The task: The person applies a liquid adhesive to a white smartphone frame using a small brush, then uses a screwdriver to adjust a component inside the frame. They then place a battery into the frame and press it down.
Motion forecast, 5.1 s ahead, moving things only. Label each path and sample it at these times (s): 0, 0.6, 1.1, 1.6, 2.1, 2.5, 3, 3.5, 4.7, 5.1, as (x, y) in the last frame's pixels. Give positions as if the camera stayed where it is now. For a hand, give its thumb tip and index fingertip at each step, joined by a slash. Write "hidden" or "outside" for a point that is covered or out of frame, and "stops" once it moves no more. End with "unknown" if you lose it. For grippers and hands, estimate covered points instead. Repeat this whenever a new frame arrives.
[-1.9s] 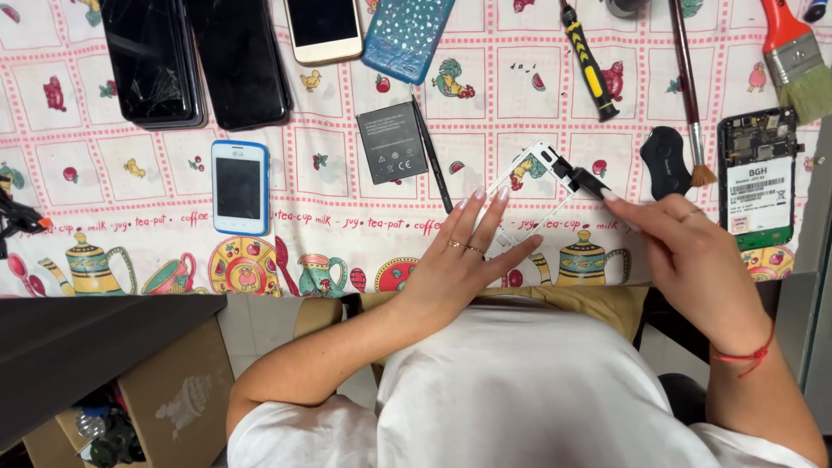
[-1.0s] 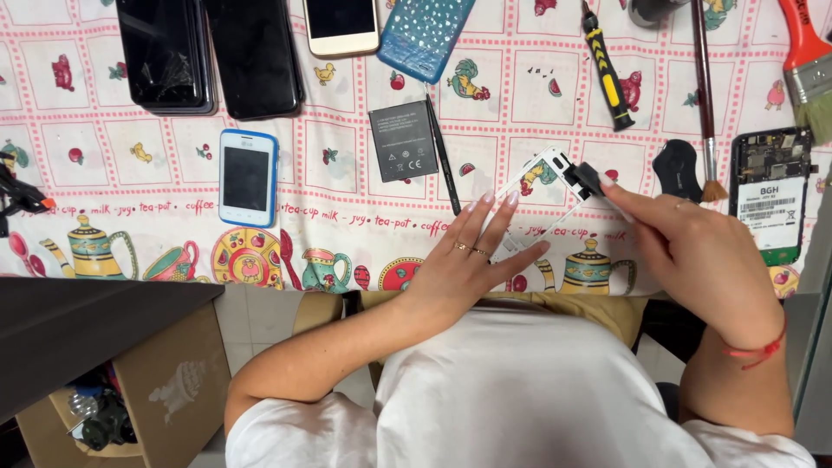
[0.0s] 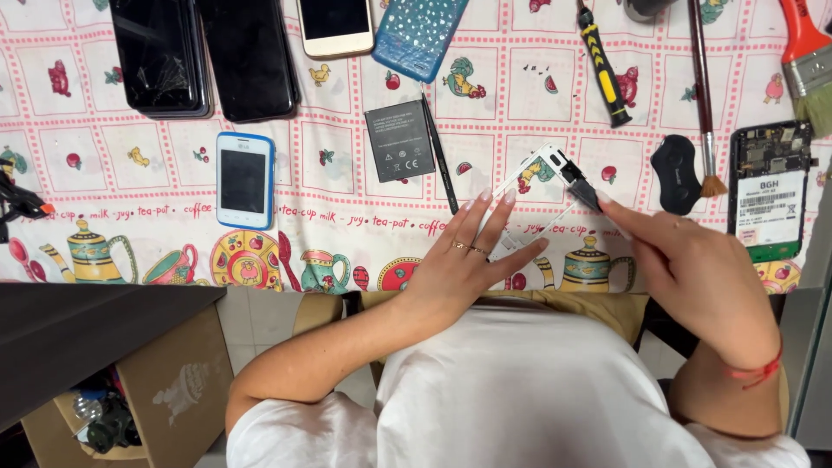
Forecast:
white smartphone frame: (530, 204) (533, 204) (531, 203) (532, 205) (531, 202) (529, 203) (530, 206) (532, 205) (533, 189) (532, 184)
small black cleaning brush: (594, 203) (581, 189) (580, 193) (576, 178) (579, 160) (609, 190) (619, 199) (610, 237) (684, 139) (684, 139)
left hand: (490, 250)/(545, 241) (498, 248)/(547, 241) (493, 249)/(546, 240) (493, 250)/(546, 241) (492, 252)/(546, 240) (487, 251)/(546, 240) (486, 250)/(547, 240) (488, 246)/(546, 241) (513, 264)/(520, 231) (514, 254)/(515, 212)
right hand: (644, 241)/(606, 202) (615, 237)/(589, 190) (611, 241)/(589, 194) (619, 213)/(586, 171) (625, 196)/(583, 161) (660, 212)/(611, 185) (664, 229)/(625, 194) (655, 268)/(615, 237) (672, 48)/outside unknown

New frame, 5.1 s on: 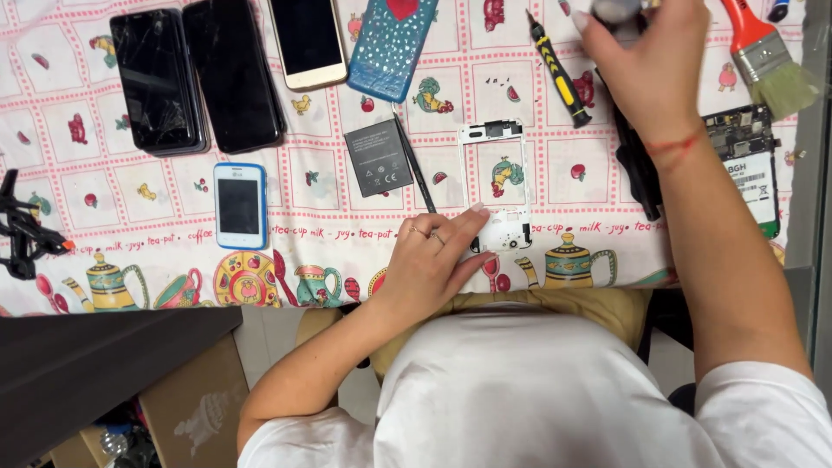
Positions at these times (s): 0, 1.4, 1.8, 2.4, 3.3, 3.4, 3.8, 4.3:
needle-tip squeeze bottle: hidden (592, 223) (616, 210) (611, 194) (598, 157) (604, 153) (619, 30) hidden

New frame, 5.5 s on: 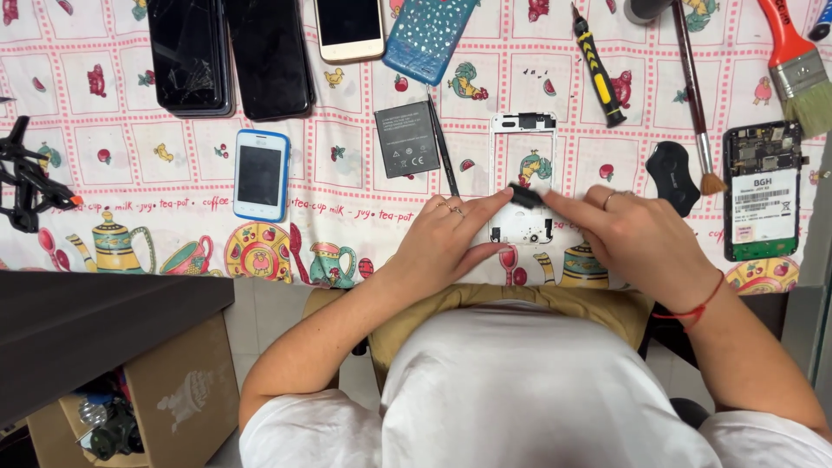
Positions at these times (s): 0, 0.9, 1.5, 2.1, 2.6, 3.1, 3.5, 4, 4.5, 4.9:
small black cleaning brush: (536, 202) (523, 250) (528, 246) (538, 251) (528, 260) (537, 256) (543, 229) (504, 224) (493, 233) (551, 215)
left hand: (506, 247)/(507, 193) (505, 247)/(506, 195) (506, 246)/(505, 199) (505, 248)/(504, 201) (505, 250)/(504, 203) (505, 246)/(507, 213) (503, 248)/(505, 203) (502, 249)/(501, 194) (502, 250)/(501, 189) (501, 244)/(499, 208)
right hand: (588, 224)/(551, 197) (581, 283)/(547, 241) (585, 282)/(557, 241) (590, 282)/(562, 245) (579, 291)/(553, 249) (590, 278)/(564, 251) (593, 253)/(566, 224) (562, 252)/(533, 225) (561, 249)/(523, 226) (598, 242)/(579, 215)

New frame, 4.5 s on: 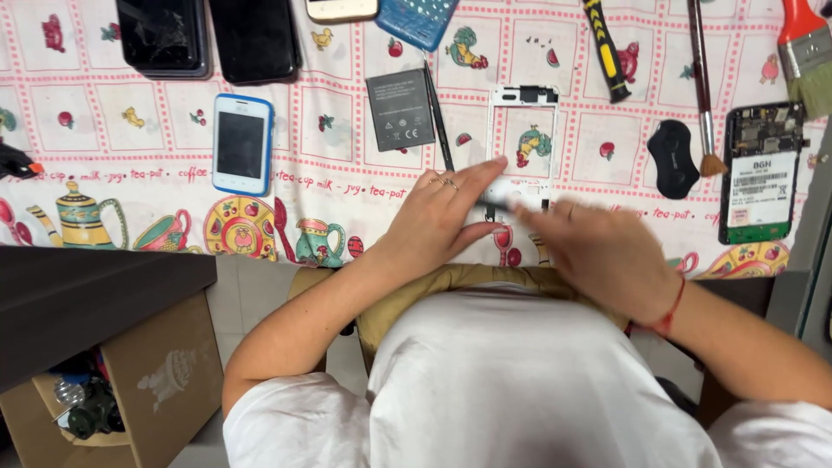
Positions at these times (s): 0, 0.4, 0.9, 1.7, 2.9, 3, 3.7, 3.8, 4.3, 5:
white smartphone frame: (521, 153) (519, 154) (519, 147) (518, 150) (515, 150) (514, 151) (517, 153) (515, 148) (516, 156) (516, 178)
small black cleaning brush: (501, 205) (565, 193) (564, 123) (562, 99) (568, 129) (568, 128) (566, 169) (562, 126) (607, 196) (494, 124)
left hand: (500, 228)/(501, 163) (498, 222)/(497, 184) (505, 222)/(501, 182) (509, 221)/(497, 172) (508, 222)/(497, 170) (508, 222)/(497, 171) (507, 223)/(496, 173) (507, 221)/(498, 171) (504, 229)/(496, 178) (504, 243)/(500, 192)
right hand: (560, 227)/(522, 204) (597, 221)/(580, 193) (584, 148)/(576, 124) (588, 132)/(575, 107) (582, 156)/(576, 128) (581, 153)/(575, 126) (574, 191)/(573, 161) (568, 170)/(570, 139) (618, 222)/(610, 182) (528, 146)/(507, 121)

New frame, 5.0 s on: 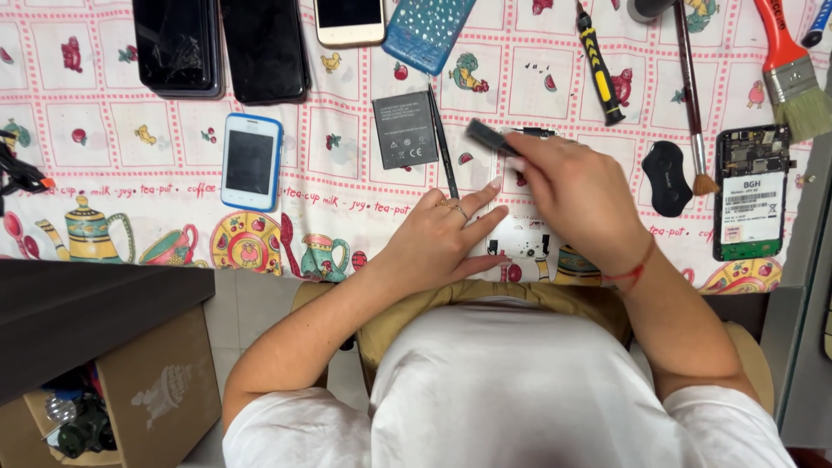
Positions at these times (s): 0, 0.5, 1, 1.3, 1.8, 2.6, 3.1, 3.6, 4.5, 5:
white smartphone frame: (519, 195) (511, 187) (514, 211) (518, 177) (520, 186) (515, 181) (517, 177) (539, 185) (591, 200) (582, 199)
small black cleaning brush: (498, 143) (684, 106) (695, 98) stops
black tweezers: (443, 142) (443, 142) (443, 142) (445, 136) (446, 160) (604, 138) (623, 176) (612, 168) (674, 179) (667, 190)
left hand: (508, 258)/(504, 208) (506, 256)/(492, 210) (504, 252)/(509, 203) (507, 249)/(507, 215) (506, 253)/(512, 215) (501, 247)/(507, 221) (499, 244)/(510, 220) (495, 240)/(516, 225) (568, 164)/(572, 140) (561, 167)/(562, 145)
right hand: (531, 164)/(510, 140) (672, 144)/(694, 106) (478, 153)/(488, 145) (441, 123)/(454, 133) (456, 112)/(452, 83) (614, 116)/(641, 96) (615, 181)/(620, 161) (570, 169)/(585, 168) (689, 167)/(646, 147) (668, 183)/(678, 164)

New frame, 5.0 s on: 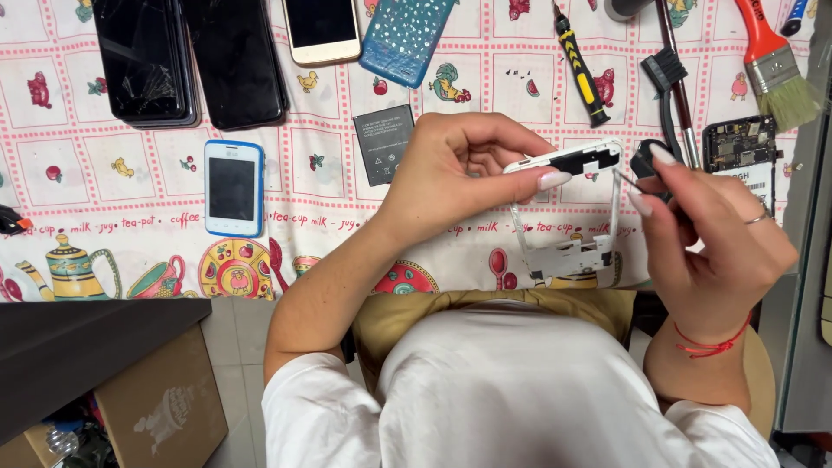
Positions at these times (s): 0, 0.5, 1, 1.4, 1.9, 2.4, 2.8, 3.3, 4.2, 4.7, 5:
white smartphone frame: (568, 211) (570, 217) (573, 216) (576, 214) (526, 202) (505, 191) (500, 143) (495, 125) stops
black tweezers: (654, 194) (650, 194) (649, 195) (662, 206) (677, 197) (650, 218) (616, 210) (656, 179) (730, 219) (735, 203) (739, 205)
left hand: (545, 179)/(544, 156) (552, 189)/(552, 165) (552, 189)/(552, 163) (544, 180)/(561, 148) (524, 128)/(575, 101) (551, 245)/(592, 138) (567, 185)/(586, 114) (562, 186)/(590, 134) (564, 213)/(596, 168) (567, 215)/(593, 163) (567, 219)/(594, 165)
right hand: (654, 187)/(663, 167) (644, 194)/(664, 181) (644, 193)/(662, 192) (631, 199)/(650, 178) (626, 187)/(616, 193) (605, 199)/(592, 204) (587, 182)/(583, 179) (670, 180)/(668, 136) (709, 232)/(722, 191) (731, 216)/(711, 190) (716, 208)/(743, 179)

